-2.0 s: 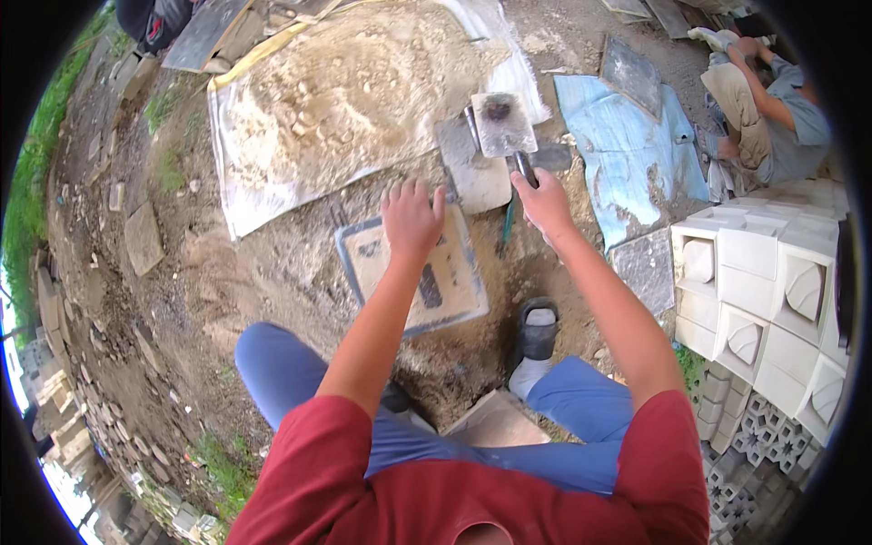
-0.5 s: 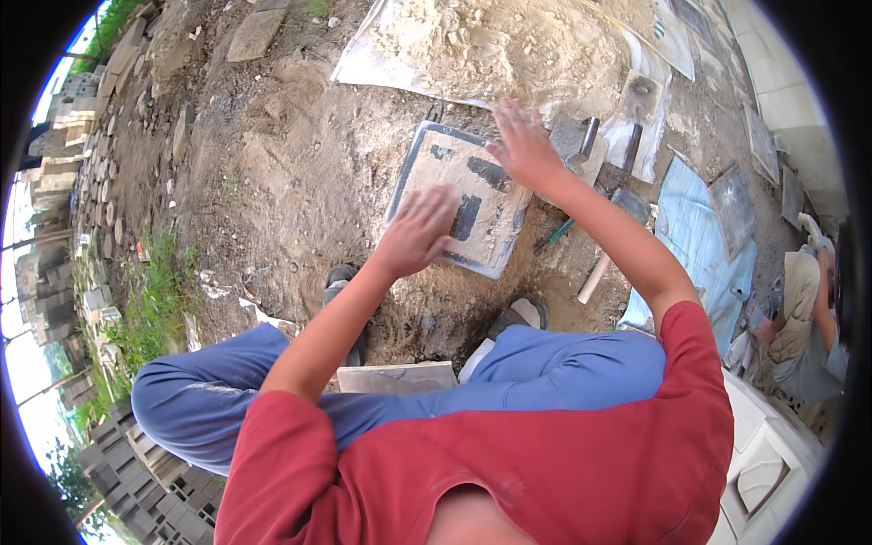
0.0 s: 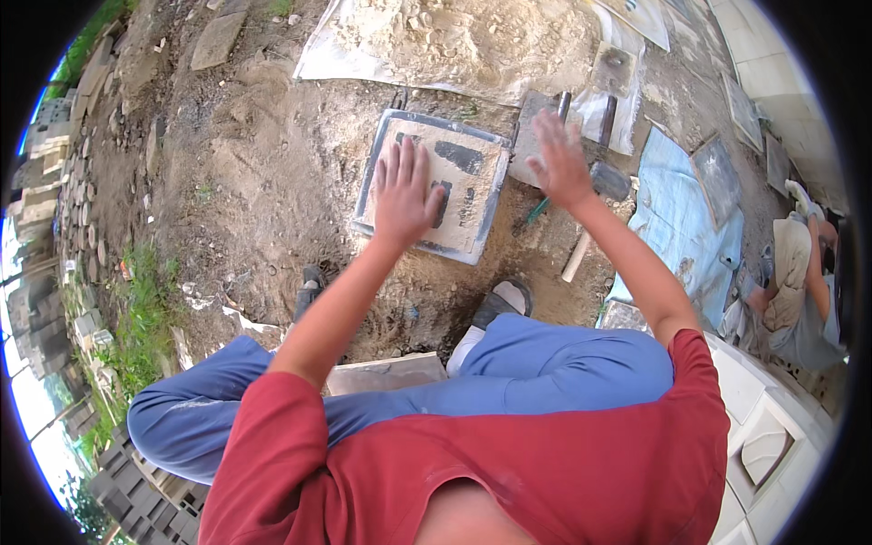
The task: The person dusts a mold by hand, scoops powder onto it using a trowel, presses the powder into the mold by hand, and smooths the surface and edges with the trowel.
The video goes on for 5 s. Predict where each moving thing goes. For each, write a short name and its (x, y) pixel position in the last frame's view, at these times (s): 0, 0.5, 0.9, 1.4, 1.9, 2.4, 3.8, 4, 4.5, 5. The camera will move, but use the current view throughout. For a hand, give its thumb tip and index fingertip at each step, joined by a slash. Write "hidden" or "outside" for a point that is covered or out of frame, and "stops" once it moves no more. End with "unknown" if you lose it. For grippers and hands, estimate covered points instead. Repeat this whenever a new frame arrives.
left hand: (442, 183)/(421, 145) (509, 219)/(503, 173) (516, 250)/(529, 205) (415, 167)/(396, 130) (413, 134)/(395, 103) (426, 155)/(404, 115) (497, 189)/(486, 141) (453, 155)/(426, 122) (485, 157)/(459, 115) (451, 248)/(450, 202)
right hand: (526, 156)/(537, 117) (559, 164)/(567, 145) (548, 136)/(551, 114) (495, 159)/(500, 116) (517, 138)/(525, 107) (550, 132)/(549, 110) (533, 201)/(538, 197) (534, 198)/(536, 193) (531, 183)/(533, 176) (534, 180)/(533, 168)

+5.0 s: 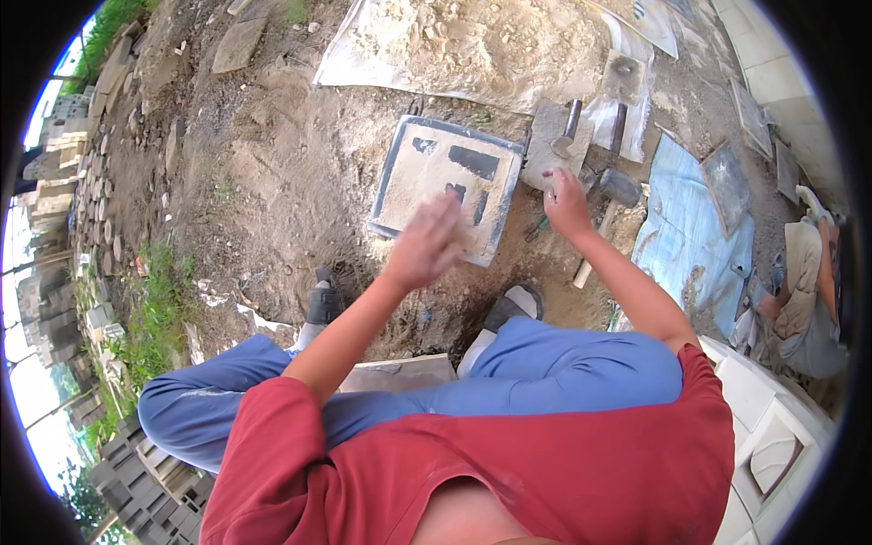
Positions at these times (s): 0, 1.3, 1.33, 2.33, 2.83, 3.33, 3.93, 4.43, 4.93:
left hand: (466, 252)/(466, 207) (517, 278)/(524, 227) (516, 268)/(518, 217) (446, 211)/(438, 170) (462, 224)/(453, 180) (489, 234)/(495, 191) (440, 185)/(442, 153) (418, 146)/(394, 119) (514, 226)/(527, 187)
right hand: (548, 188)/(548, 176) (542, 186)/(551, 147) (544, 187)/(553, 148) (484, 262)/(470, 223) (531, 177)/(539, 142) (545, 178)/(552, 146) (542, 174)/(547, 146) (508, 180)/(512, 145) (558, 152)/(567, 127)

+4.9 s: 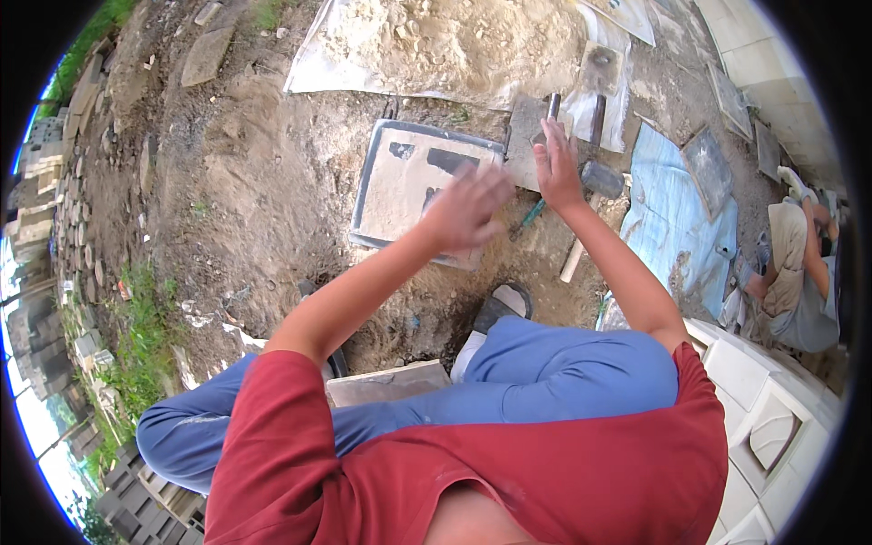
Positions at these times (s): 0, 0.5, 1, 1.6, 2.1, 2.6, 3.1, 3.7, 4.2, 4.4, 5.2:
square metal trowel with dark stain and black handle: (601, 78) (601, 78) (601, 78) (601, 78) (601, 78) (601, 78) (601, 78) (601, 78) (601, 78) (601, 78) (543, 43)
left hand: (498, 225)/(508, 184) (491, 240)/(494, 194) (392, 183)/(378, 145) (426, 265)/(431, 223) (390, 213)/(376, 174) (416, 230)/(392, 194) (416, 227)/(391, 194) (428, 227)/(403, 189) (454, 140)/(447, 114) (478, 94)/(475, 88) (459, 66)/(448, 51)
right hand: (538, 147)/(546, 120) (541, 158)/(545, 133) (462, 257)/(455, 214) (547, 191)/(553, 156) (541, 206)/(544, 169) (544, 215)/(548, 179) (508, 184)/(510, 153) (504, 184)/(511, 157) (557, 120)/(567, 110) (569, 112)/(577, 105) (562, 72)/(571, 75)

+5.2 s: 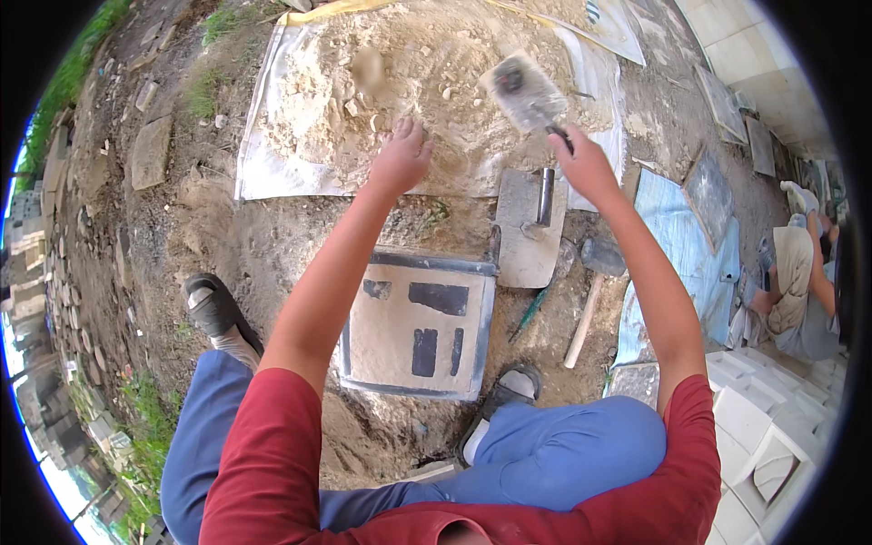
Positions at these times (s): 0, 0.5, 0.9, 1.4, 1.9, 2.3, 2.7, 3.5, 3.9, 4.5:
square metal trowel with dark stain and black handle: (529, 98) (470, 105) (484, 112) (501, 114) (539, 119) (518, 130) (535, 125) (552, 123) (531, 119) (526, 118)
left hand: (431, 140)/(415, 118) (407, 116)/(396, 100) (423, 129)/(412, 101) (438, 120)/(434, 107) (434, 118)/(430, 88) unknown
right hand: (555, 136)/(565, 134) (495, 122)/(509, 125) (508, 121)/(524, 130) (519, 124)/(537, 134) (554, 139)/(573, 142) (548, 156)/(565, 157) (565, 146)/(583, 149) (573, 152)/(592, 155) (551, 153)/(567, 155) (547, 145)/(565, 152)

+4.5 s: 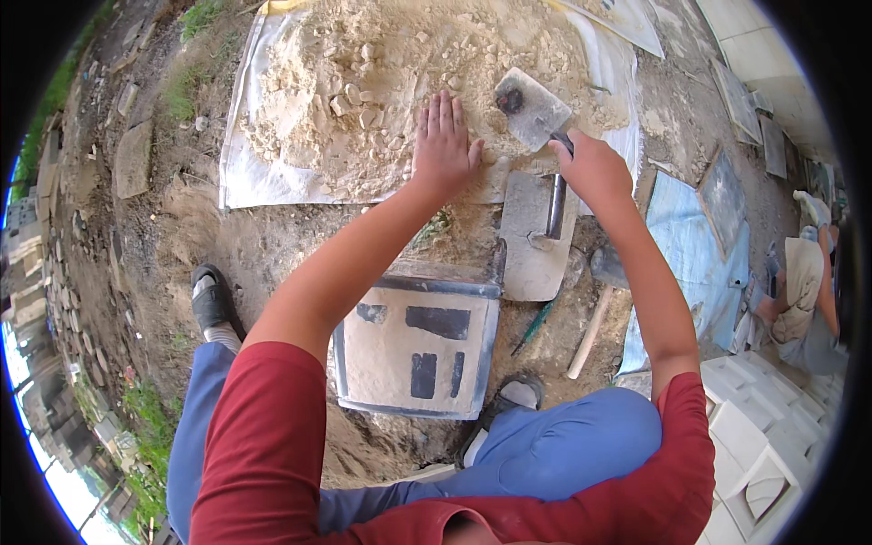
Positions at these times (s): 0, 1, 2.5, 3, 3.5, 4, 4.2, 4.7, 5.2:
square metal trowel with dark stain and black handle: (533, 112) (538, 92) (451, 173) (421, 332) (397, 351) (388, 341) (396, 333) (510, 223) (603, 147)
left hand: (480, 136)/(454, 97) (457, 112)/(434, 82) (318, 348)/(315, 301) (334, 366)/(323, 322) (354, 357)/(332, 316) (356, 356)/(334, 315) (359, 358)/(338, 316) (399, 325)/(365, 289) (397, 332)/(366, 295)
right hand: (556, 144)/(575, 151) (558, 122)/(578, 133) (507, 197)/(534, 200) (468, 349)/(494, 329) (458, 374)/(469, 354) (463, 375)/(468, 356) (474, 368)/(474, 343) (544, 297)/(554, 270) (603, 193)/(601, 205)

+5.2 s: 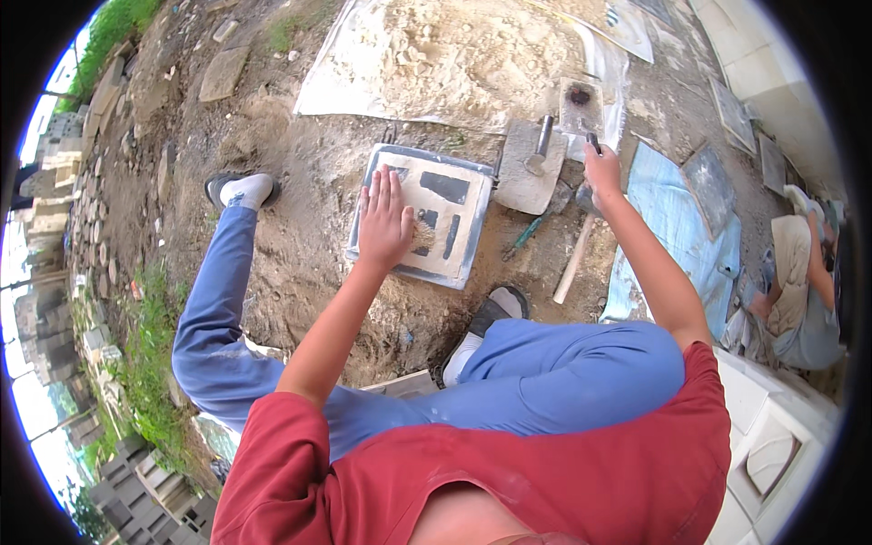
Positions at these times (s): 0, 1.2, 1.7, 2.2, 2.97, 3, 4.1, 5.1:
square metal trowel with dark stain and black handle: (583, 109) (493, 108) (472, 137) (472, 129) (445, 124) (445, 126) (446, 156) (521, 69)
left hand: (407, 207)/(391, 172) (409, 207)/(391, 172) (415, 164)/(396, 129) (424, 197)/(414, 158) (393, 251)/(398, 231) (393, 250)/(397, 232) (408, 241)/(400, 211) (455, 90)/(445, 80)
right hand: (584, 143)/(584, 156) (541, 145)/(546, 156) (524, 178)/(524, 188) (523, 173)/(530, 182) (500, 160)/(508, 171) (499, 162)/(507, 173) (499, 185)/(509, 201) (535, 95)/(545, 101)

